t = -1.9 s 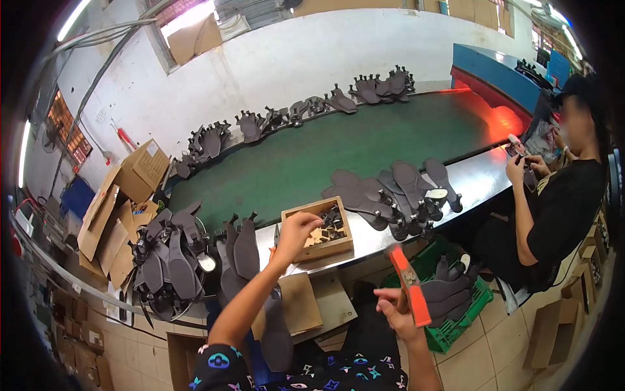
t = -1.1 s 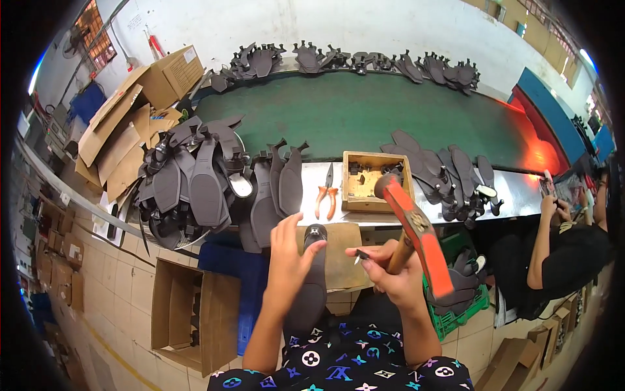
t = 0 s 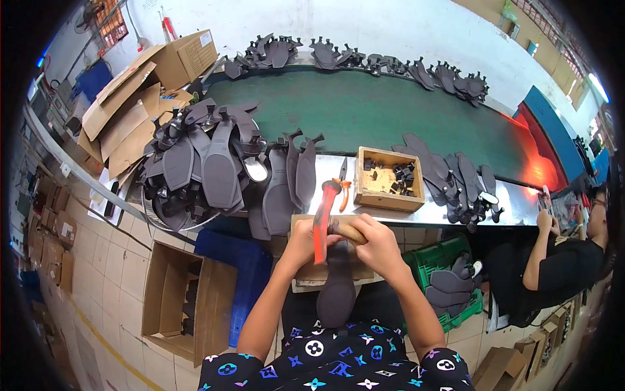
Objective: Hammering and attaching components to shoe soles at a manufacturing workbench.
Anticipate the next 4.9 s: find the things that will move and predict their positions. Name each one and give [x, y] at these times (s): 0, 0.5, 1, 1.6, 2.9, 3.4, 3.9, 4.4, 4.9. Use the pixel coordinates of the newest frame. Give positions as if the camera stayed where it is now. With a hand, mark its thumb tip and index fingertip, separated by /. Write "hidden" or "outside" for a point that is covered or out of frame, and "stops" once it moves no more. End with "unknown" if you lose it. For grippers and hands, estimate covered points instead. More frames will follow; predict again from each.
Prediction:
red-headed hammer with wooden handle: [333, 226] [360, 246] [442, 257] [338, 248] [341, 263] [341, 263] [341, 263] [341, 263] [387, 279]
dark gray heeled sole: [337, 282] [337, 284] [337, 281] [338, 343] [354, 315] [200, 135] [210, 143] stops
dark gray heeled sole: hidden hidden hidden hidden hidden hidden hidden [361, 178] [321, 275]
small black heel tip with pin: hidden [335, 234] [334, 232] [349, 302] [400, 263] hidden hidden hidden hidden
left hand: [338, 238]/[335, 227] [340, 239]/[338, 230] [338, 250]/[320, 207] [349, 316]/[353, 316] [328, 320]/[337, 308] [182, 128]/[182, 120] [274, 158]/[272, 145] [371, 222]/[353, 175] [324, 237]/[295, 212]
right hand: [349, 240]/[348, 225] [366, 272]/[367, 248] [386, 286]/[392, 258] [357, 266]/[354, 241] [405, 271]/[407, 253] [448, 269]/[441, 271] [446, 186]/[451, 181] [398, 180]/[377, 163] [401, 302]/[405, 284]

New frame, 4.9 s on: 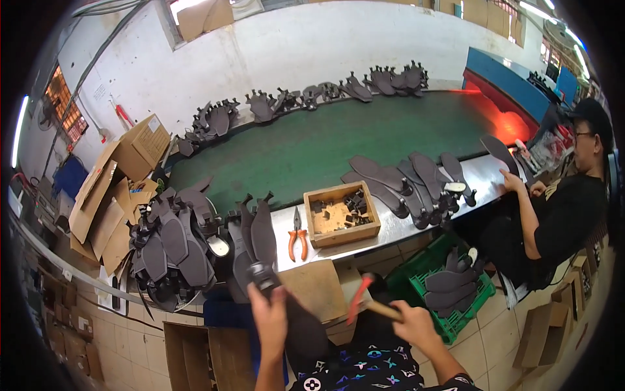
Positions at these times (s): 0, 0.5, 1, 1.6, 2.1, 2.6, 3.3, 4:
red-headed hammer with wooden handle: [373, 305] [392, 305] [419, 268] [387, 288] [374, 291] [362, 283] [307, 241] [292, 283]
dark gray heeled sole: [296, 323] [294, 289] [294, 289] [294, 289] [294, 289] [294, 289] [307, 311] [319, 326]
small black heel tip with pin: hidden hidden [347, 215] [335, 304] [322, 306] [317, 309] [293, 262] hidden
left hand: [287, 290]/[259, 274] [341, 219]/[336, 214] [348, 213]/[347, 210] [319, 290]/[342, 300] [308, 300]/[321, 296] [316, 313]/[306, 299] [299, 267]/[291, 257] [304, 290]/[297, 276]
right hand: [397, 321]/[394, 304] [391, 316]/[391, 313] [408, 281]/[404, 272] [343, 311]/[344, 292] [327, 315]/[325, 303] [319, 314]/[321, 303] [307, 265]/[305, 258] [310, 285]/[301, 276]

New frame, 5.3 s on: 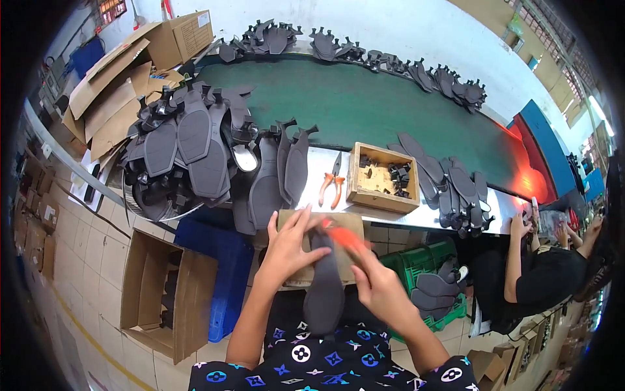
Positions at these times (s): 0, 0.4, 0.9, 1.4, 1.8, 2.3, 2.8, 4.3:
red-headed hammer with wooden handle: [352, 246] [348, 241] [334, 264] [334, 264] [334, 264] [334, 264] hidden [472, 262]
dark gray heeled sole: [324, 283] [334, 332] [351, 365] [359, 351] [426, 307] [464, 189] [459, 183] [459, 183]
dark gray heeled sole: hidden hidden hidden hidden hidden hidden [322, 281] [368, 299]
small black heel tip with pin: hidden [340, 288] [364, 326] [371, 309] hidden hidden hidden hidden
left hand: [325, 249]/[308, 205] [340, 300]/[334, 300] [363, 339]/[372, 342] [369, 324]/[375, 316] [397, 317]/[403, 279] [398, 312]/[404, 285] [360, 266]/[331, 226] [423, 210]/[422, 203]
right hand: [366, 282]/[368, 257] [360, 264]/[361, 237] [380, 322]/[344, 321] [375, 317]/[363, 295] [471, 293]/[472, 284] [476, 224]/[480, 219] [418, 297]/[380, 251] [437, 264]/[438, 251]

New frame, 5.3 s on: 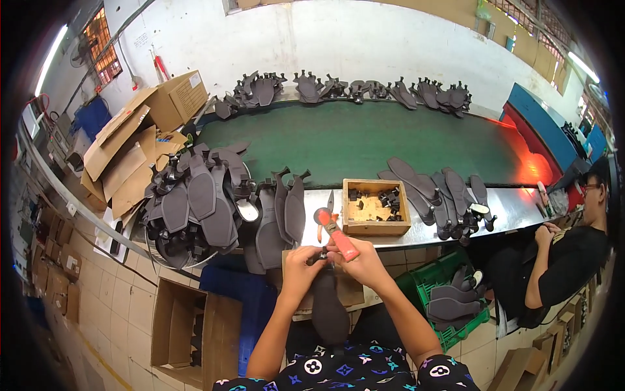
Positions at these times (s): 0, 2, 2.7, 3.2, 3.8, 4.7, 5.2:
red-headed hammer with wooden handle: [339, 238] [368, 270] [348, 287] stops
dark gray heeled sole: [328, 303] [341, 313] [353, 377] [358, 387] [379, 375] [278, 213] [278, 213]
small black heel tip with pin: [323, 254] [331, 268] [360, 331] [373, 335] [398, 325] hidden hidden
left hand: [326, 262]/[321, 250] [329, 281]/[325, 266] [358, 344]/[368, 351] [370, 348]/[380, 361] [395, 333]/[397, 349] [265, 203]/[259, 184] [358, 232]/[347, 197]
right hand: [332, 257]/[331, 245] [363, 289]/[364, 277] [372, 319]/[345, 330] [393, 320]/[363, 340] [417, 319]/[386, 327] [467, 219]/[472, 216] [401, 192]/[392, 196]

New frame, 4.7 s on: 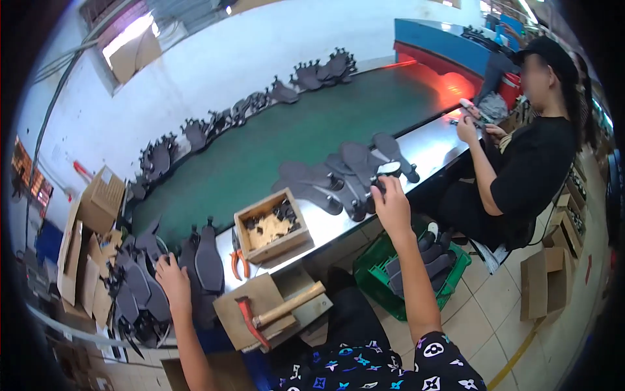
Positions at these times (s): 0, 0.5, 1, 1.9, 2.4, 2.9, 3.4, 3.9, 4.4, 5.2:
red-headed hammer with wooden handle: [272, 315] [272, 315] [339, 299] [375, 256] [302, 290] [247, 262] [246, 306] [252, 311] [246, 311] [262, 327]
dark gray heeled sole: hidden [224, 226] [254, 326] [239, 308] [229, 295] [265, 332] [273, 343] [272, 342] [275, 341] outside
small black heel tip with pin: hidden hidden hidden [271, 281] [261, 310] [246, 285] [247, 292] [248, 299] [251, 299] [270, 364]
left hand: [185, 270]/[173, 257] [238, 273]/[210, 249] [234, 308]/[221, 299] [256, 285]/[261, 281] [255, 309]/[252, 304] [252, 289]/[244, 278] [253, 307]/[246, 295] [252, 305]/[246, 296] [258, 312]/[228, 287] [266, 376]/[285, 374]
right hand: [373, 190]/[378, 183] [237, 228]/[238, 232] [352, 311]/[359, 305] [339, 287]/[334, 278] [262, 318]/[261, 307] [252, 286]/[250, 280] [262, 305]/[252, 298] [270, 329]/[256, 308] [268, 328]/[250, 313] [276, 347]/[262, 339]

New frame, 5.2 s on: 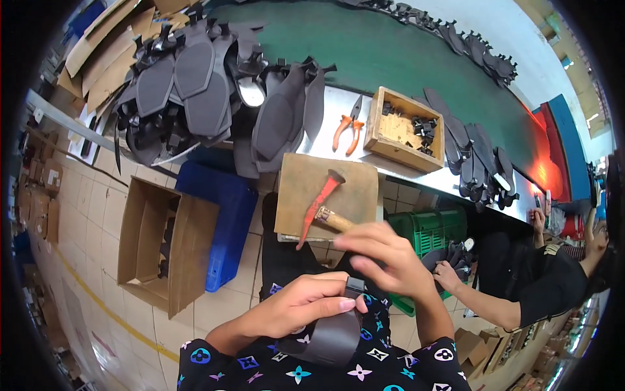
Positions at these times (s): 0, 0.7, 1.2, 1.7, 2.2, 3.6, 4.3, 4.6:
red-headed hammer with wooden handle: [330, 217] [330, 217] [330, 217] [330, 217] [330, 217] [436, 264] [469, 269] [480, 276]
dark gray heeled sole: [332, 332] [365, 328] [344, 135] [340, 102] [330, 111] stops
dark gray heeled sole: hidden hidden hidden [491, 158] [326, 142] hidden hidden hidden
small black heel tip with pin: [355, 285] [391, 288] [396, 85] hidden hidden hidden hidden hidden
small black heel tip with pin: hidden hidden hidden hidden hidden hidden [446, 245] [451, 272]
left hand: [350, 302]/[361, 305] [386, 292]/[394, 280] [337, 124]/[337, 115] [330, 115]/[329, 94] [346, 156]/[325, 114] [402, 128]/[407, 125] [446, 236]/[448, 234] [449, 274]/[456, 266]
right hand: [361, 262]/[346, 242] [388, 293]/[374, 277] [472, 208]/[475, 199] [496, 153]/[496, 152] [386, 224]/[425, 150] [418, 271]/[419, 266] [444, 264]/[447, 248] [447, 282]/[449, 266]

